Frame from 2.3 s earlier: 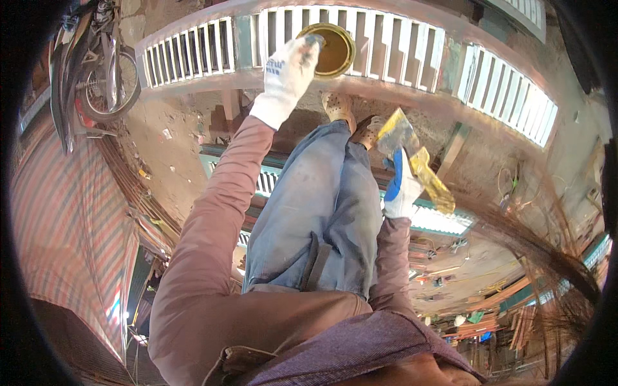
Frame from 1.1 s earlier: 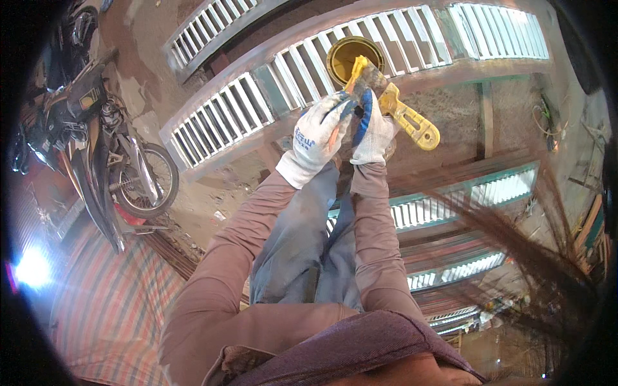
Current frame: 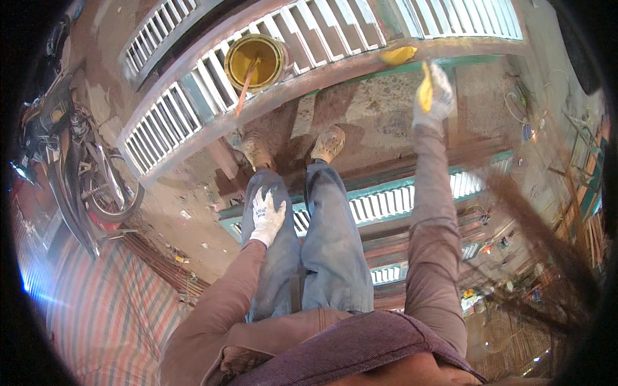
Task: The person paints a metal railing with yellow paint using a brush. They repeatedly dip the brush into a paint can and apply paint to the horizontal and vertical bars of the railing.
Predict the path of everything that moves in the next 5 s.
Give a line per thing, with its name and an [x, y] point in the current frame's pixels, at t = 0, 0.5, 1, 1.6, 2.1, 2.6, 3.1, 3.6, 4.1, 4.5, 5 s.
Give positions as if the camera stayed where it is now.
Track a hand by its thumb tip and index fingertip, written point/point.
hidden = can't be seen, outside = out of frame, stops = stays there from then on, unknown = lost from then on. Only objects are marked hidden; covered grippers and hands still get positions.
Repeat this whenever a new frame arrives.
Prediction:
yellow-handled putty knife: [426, 85] [383, 79] [341, 89] [300, 111] [297, 125] [353, 100] [337, 98] [294, 116] [248, 140] [240, 163] [242, 169]
left hand: [280, 206]/[268, 192] [270, 211]/[261, 201] [250, 214]/[244, 205] [254, 218]/[250, 210] stops
right hand: [424, 74]/[426, 60] [385, 76]/[388, 62] [341, 87]/[344, 73] [300, 109]/[296, 93] [306, 116]/[296, 103] [351, 96]/[348, 79] [324, 100]/[331, 92] [289, 113]/[288, 98] [248, 137]/[247, 122] [235, 154]/[226, 142] [243, 157]/[239, 145]

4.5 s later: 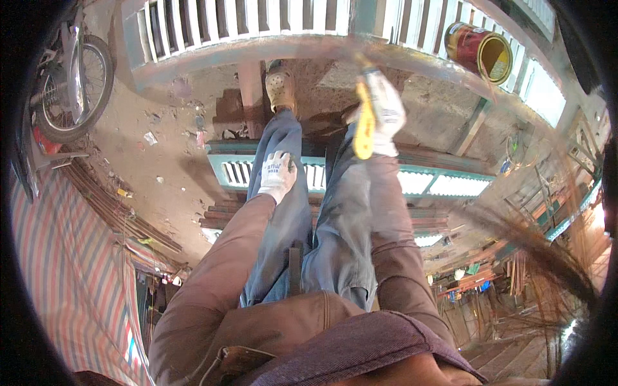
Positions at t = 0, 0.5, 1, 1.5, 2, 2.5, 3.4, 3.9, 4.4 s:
yellow-handled putty knife: [365, 104] [341, 107] [331, 78] [333, 102] [336, 137] [464, 113] [444, 96] [452, 104] [448, 116]
right hand: [357, 89]/[362, 72] [350, 95]/[353, 79] [344, 78]/[354, 58] [347, 87]/[344, 67] [347, 123]/[342, 105] [466, 102]/[470, 89] [450, 90]/[458, 77] [454, 92]/[457, 76] [443, 99]/[444, 82]

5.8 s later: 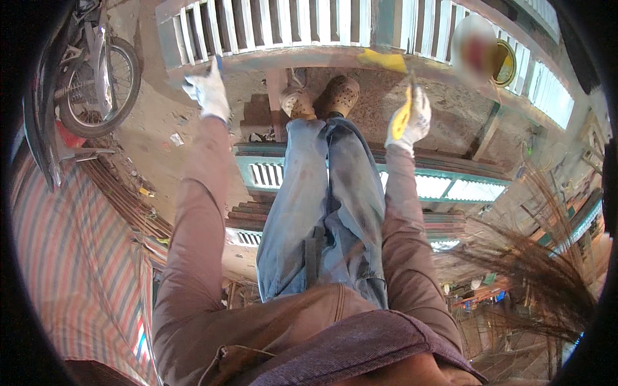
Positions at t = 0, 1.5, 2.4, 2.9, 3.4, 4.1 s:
yellow-handled putty knife: [406, 104] [302, 100] [342, 105] [352, 93] [315, 90] [297, 109]
left hand: [218, 62]/[188, 77] [202, 40]/[202, 57] [187, 55]/[196, 64] [223, 32]/[194, 61] [248, 41]/[213, 51] [194, 40]/[173, 47]
right hand: [405, 98]/[411, 85] [308, 91]/[313, 81] [343, 93]/[340, 79] [359, 86]/[366, 68] [323, 83]/[326, 69] [300, 89]/[304, 76]

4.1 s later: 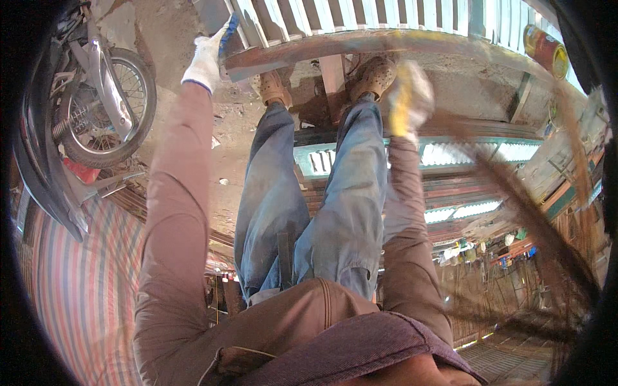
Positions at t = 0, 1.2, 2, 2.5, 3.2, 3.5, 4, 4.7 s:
yellow-handled putty knife: [401, 96] [359, 101] [411, 91] [356, 98] [369, 91] [345, 91] [349, 95] [419, 92]
left hand: [232, 25]/[199, 40] [239, 19]/[205, 31] [236, 18]/[203, 32] [237, 18]/[204, 30] [241, 16]/[206, 29] [241, 14]/[207, 28] [238, 17]/[204, 30] [230, 19]/[195, 34]
right hand: [401, 74]/[404, 61] [370, 82]/[367, 69] [407, 74]/[413, 58] [359, 83]/[365, 67] [372, 81]/[374, 66] [367, 77]/[367, 61] [363, 79]/[363, 63] [414, 76]/[417, 74]

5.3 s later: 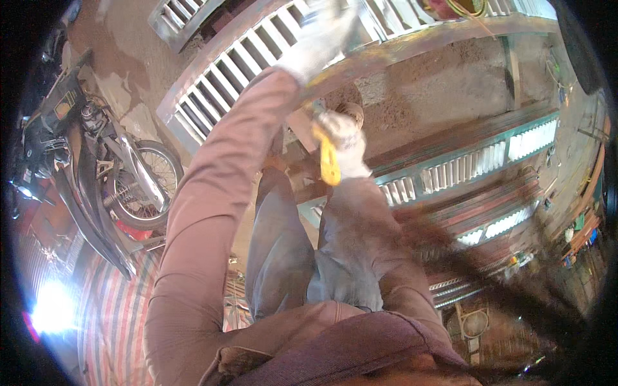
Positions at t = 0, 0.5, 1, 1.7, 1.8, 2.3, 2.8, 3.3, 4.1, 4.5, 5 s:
open can of yellow paint: [456, 7] outside [179, 120] [173, 144] stops
yellow-handled putty knife: [325, 147] [407, 159] [343, 167] [291, 186] [272, 186] [206, 148] [233, 159] [270, 142] [254, 171] [270, 159] [309, 128]
orange stirring stick: hidden [419, 1] [189, 140] [165, 128] [160, 130] [131, 184] [152, 154] [158, 169] stops
left hand: [347, 14]/outside outside [172, 121]/[171, 109] [156, 112]/[168, 112] [147, 113]/[160, 113] [125, 172]/[133, 169] [167, 148]/[152, 137] [190, 148]/[171, 146] [219, 122]/[210, 119] [224, 136]/[222, 118] [230, 134]/[223, 113]
right hand: [326, 131]/[326, 116] [390, 152]/[394, 143] [328, 172]/[339, 156] [266, 190]/[275, 175] [249, 186]/[257, 173] [185, 149]/[196, 138] [219, 164]/[222, 151] [273, 135]/[278, 123] [255, 161]/[246, 150] [268, 147]/[258, 139] [308, 121]/[301, 106]

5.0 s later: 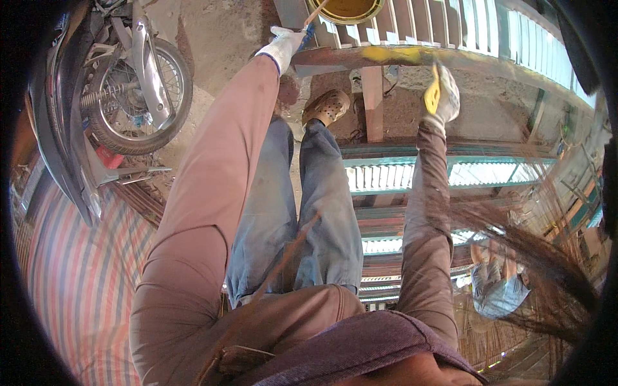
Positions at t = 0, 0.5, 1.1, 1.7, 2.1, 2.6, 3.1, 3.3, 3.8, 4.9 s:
yellow-handled putty knife: [434, 86] [383, 84] [334, 92] [416, 95] [309, 118] [302, 117] [314, 94] [288, 114] [297, 110] [325, 85]
left hand: [295, 57]/[293, 32] [312, 38]/[288, 24] [323, 29]/[296, 23] [321, 27]/[295, 23] [314, 30]/[289, 27] [307, 26]/[281, 25] [237, 131]/[234, 128] [245, 157]/[238, 148] [244, 157]/[239, 147] [225, 141]/[223, 129]
right hand: [434, 80]/[438, 64] [390, 78]/[391, 63] [340, 82]/[341, 71] [411, 81]/[413, 73] [315, 102]/[322, 85] [312, 100]/[308, 85] [324, 85]/[327, 71] [293, 103]/[296, 88] [308, 95]/[307, 79] [331, 76]/[340, 64]

